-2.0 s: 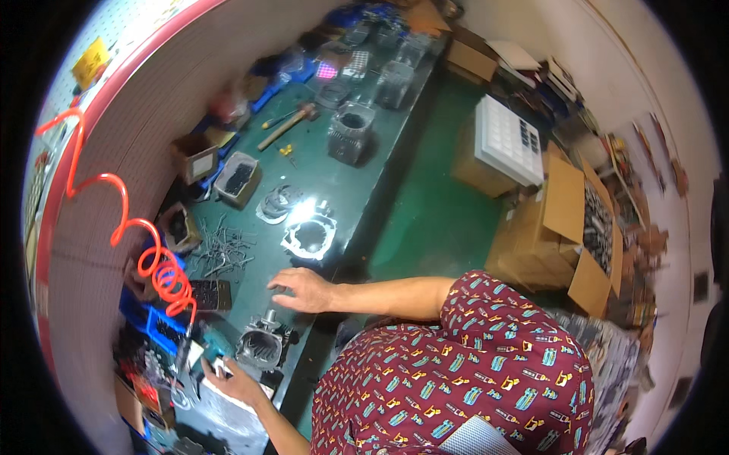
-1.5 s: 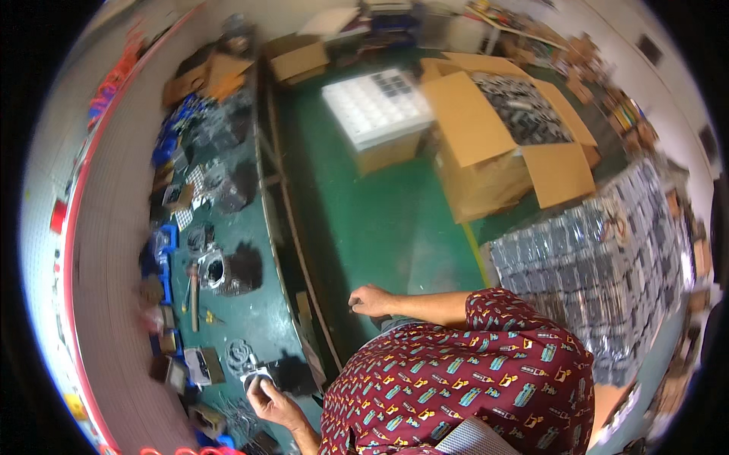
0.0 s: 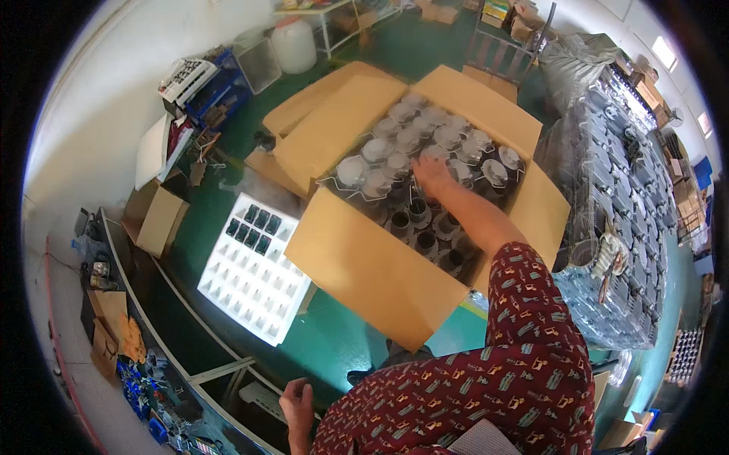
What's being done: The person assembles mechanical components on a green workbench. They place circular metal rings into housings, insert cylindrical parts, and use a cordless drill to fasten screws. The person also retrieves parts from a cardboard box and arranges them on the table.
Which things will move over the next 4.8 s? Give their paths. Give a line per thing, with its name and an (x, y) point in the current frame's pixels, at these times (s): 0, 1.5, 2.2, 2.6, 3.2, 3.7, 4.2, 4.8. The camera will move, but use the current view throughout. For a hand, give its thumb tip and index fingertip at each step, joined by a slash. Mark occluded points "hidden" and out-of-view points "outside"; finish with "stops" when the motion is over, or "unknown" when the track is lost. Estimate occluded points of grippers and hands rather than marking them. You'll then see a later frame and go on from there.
flanged metal cylinder with bent tube: hidden (351, 440) outside outside stops
flanged metal cylinder with bent tube: (434, 158) (340, 436) outside outside stops
left hand: (307, 388)/(303, 382) (368, 407)/(348, 417) outside outside outside (416, 422)/(412, 421) (356, 427)/(350, 425) (357, 400)/(348, 396)
right hand: (428, 184)/(418, 163) (340, 420)/(322, 418) (356, 454)/outside outside (361, 442)/(338, 443) (388, 308)/(379, 303) (403, 197)/(405, 176) (368, 179)/(372, 171)

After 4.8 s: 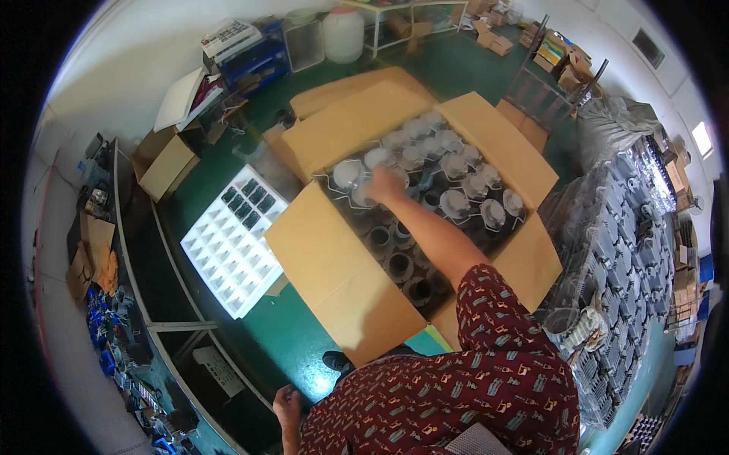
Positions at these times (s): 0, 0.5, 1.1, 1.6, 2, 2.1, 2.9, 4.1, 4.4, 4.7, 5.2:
flanged metal cylinder with bent tube: (363, 193) (363, 193) (363, 193) (371, 192) (431, 152) (410, 146) (235, 390) (215, 387) (216, 386) (217, 382) (202, 384)
flanged metal cylinder with bent tube: hidden hidden (401, 151) (460, 251) (452, 220) (444, 200) (247, 296) (177, 319) (169, 320) stops
flanged metal cylinder with bent tube: hidden hidden (419, 180) (466, 283) (463, 253) (460, 231) (273, 296) (191, 300) (199, 299) (196, 289) (192, 280)
left hand: (296, 393)/(289, 387) (301, 416)/(295, 413) (294, 304)/(289, 294) (360, 205)/(360, 201) (410, 140)/(396, 134) (388, 142)/(375, 133) (229, 394)/(227, 396) (228, 371)/(211, 371) (227, 369)/(212, 372) (227, 364)/(213, 368) (205, 355)/(190, 373)
right hand: (372, 186)/(378, 180) (380, 172)/(381, 171) (432, 147)/(438, 152) (495, 258)/(494, 264) (488, 220)/(487, 225) (480, 195)/(481, 203) (250, 271)/(256, 270) (185, 306)/(176, 313) (187, 301)/(175, 306) (181, 284)/(183, 282) (186, 266)/(190, 268)

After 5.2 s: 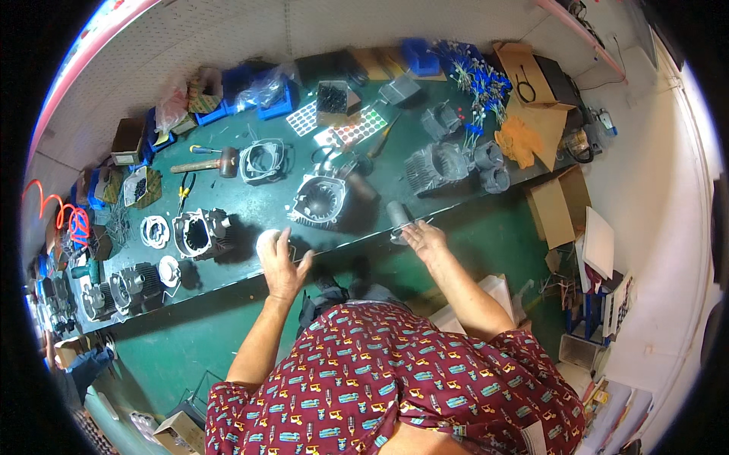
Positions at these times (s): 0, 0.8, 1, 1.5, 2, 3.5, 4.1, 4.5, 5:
flanged metal cylinder with bent tube: (400, 222) (393, 218) (386, 225) (403, 212) (392, 215) (459, 164) (458, 162) (450, 161) (446, 161)
left hand: (310, 254)/(286, 227) (351, 244)/(354, 216) (379, 244)/(377, 220) (394, 229)/(395, 207) (390, 228)/(382, 208) (440, 186)/(428, 157) (442, 179)/(431, 160) (441, 172)/(425, 159) (441, 173)/(428, 157)
right hand: (419, 219)/(414, 221) (409, 219)/(398, 217) (414, 219)/(399, 214) (419, 218)/(413, 222) (393, 211)/(393, 221) (436, 155)/(423, 147) (441, 123)/(427, 122) (428, 144)/(412, 141) (424, 146)/(412, 145)

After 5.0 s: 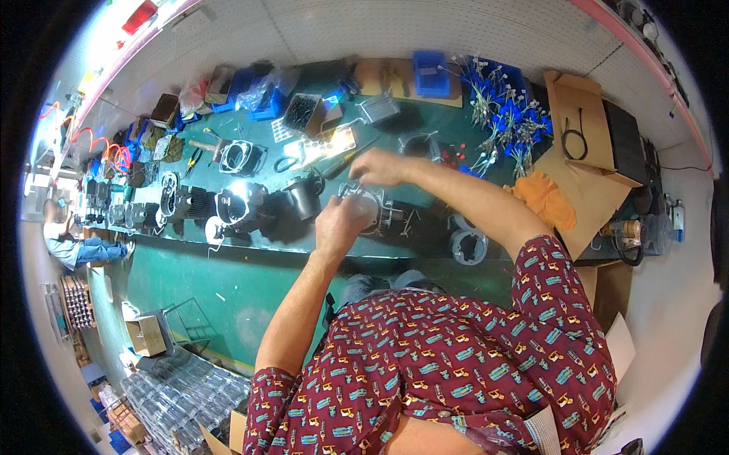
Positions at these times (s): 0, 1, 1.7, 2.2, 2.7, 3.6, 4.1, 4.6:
flanged metal cylinder with bent tube: (304, 196) (304, 196) (304, 196) (304, 196) (327, 201) (314, 226) (307, 227) (256, 240)
left hand: (367, 219)/(358, 197) (370, 220)/(361, 201) (368, 222)/(361, 210) (305, 236)/(301, 229) (286, 250)/(286, 240) (307, 234)/(305, 213) (305, 234)/(301, 214) (258, 253)/(248, 227)
right hand: (362, 183)/(351, 178) (382, 193)/(380, 187) (366, 188)/(369, 186) (303, 165)/(313, 167) (332, 166)/(340, 169) (325, 218)/(333, 229) (318, 222)/(322, 231) (257, 221)/(265, 218)

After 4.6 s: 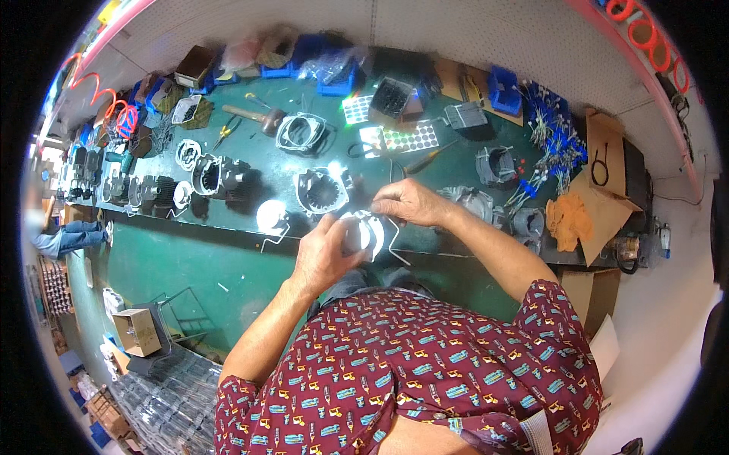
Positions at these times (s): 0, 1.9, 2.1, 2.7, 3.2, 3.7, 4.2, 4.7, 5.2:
flanged metal cylinder with bent tube: (272, 217) (272, 217) (272, 217) (272, 217) (272, 217) (278, 217) (259, 217) (252, 223) (214, 230)
flanged metal cylinder with bent tube: (362, 235) (325, 193) (327, 192) (329, 194) (329, 192) (316, 193) stops
left hand: (362, 252)/(354, 221) (333, 203)/(317, 184) (333, 203)/(318, 184) (331, 206)/(321, 187) (330, 207)/(320, 190) (277, 228)/(282, 210) (268, 226)/(251, 213) (256, 234)/(248, 214) (219, 244)/(208, 219)
right hand: (375, 215)/(373, 211) (323, 171)/(310, 168) (324, 172)/(312, 170) (323, 169)/(317, 165) (322, 174)/(324, 171) (294, 223)/(292, 223) (285, 214)/(296, 203) (264, 217)/(255, 206) (217, 219)/(215, 209)

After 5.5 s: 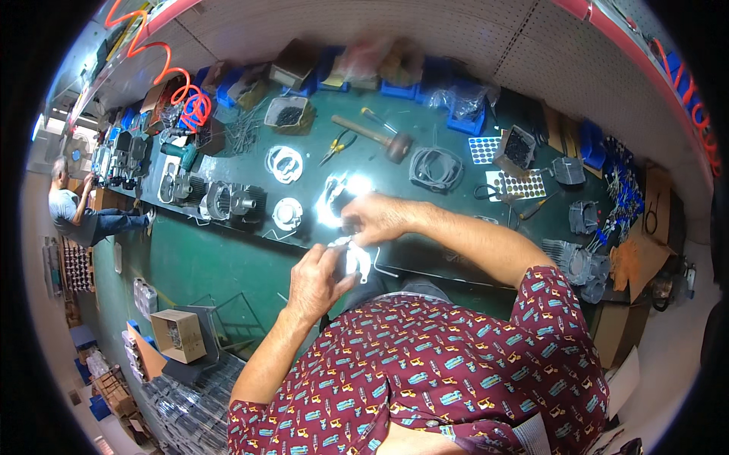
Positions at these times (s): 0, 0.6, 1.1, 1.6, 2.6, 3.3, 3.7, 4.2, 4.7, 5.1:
flanged metal cylinder with bent tube: (288, 214) (288, 214) (288, 214) (288, 214) (288, 214) (288, 214) (288, 214) (288, 214) (288, 214) (306, 221)
flanged metal cylinder with bent tube: (351, 260) (336, 201) (344, 201) (350, 201) (353, 201) (353, 202) (353, 204) (353, 204) (337, 205) (337, 205)
left hand: (354, 278)/(342, 249) (335, 216)/(317, 196) (345, 215)/(330, 194) (349, 215)/(336, 192) (355, 213)/(344, 194) (355, 214)/(343, 194) (358, 215)/(346, 198) (353, 216)/(348, 206) (307, 215)/(308, 194) (305, 224)/(301, 212)
right hand: (358, 244)/(353, 230) (355, 162)/(347, 153) (344, 176)/(337, 172) (349, 181)/(332, 173) (355, 182)/(345, 175) (358, 185)/(343, 177) (360, 182)/(353, 174) (354, 180)/(358, 179) (348, 174)/(349, 168) (310, 233)/(312, 226)

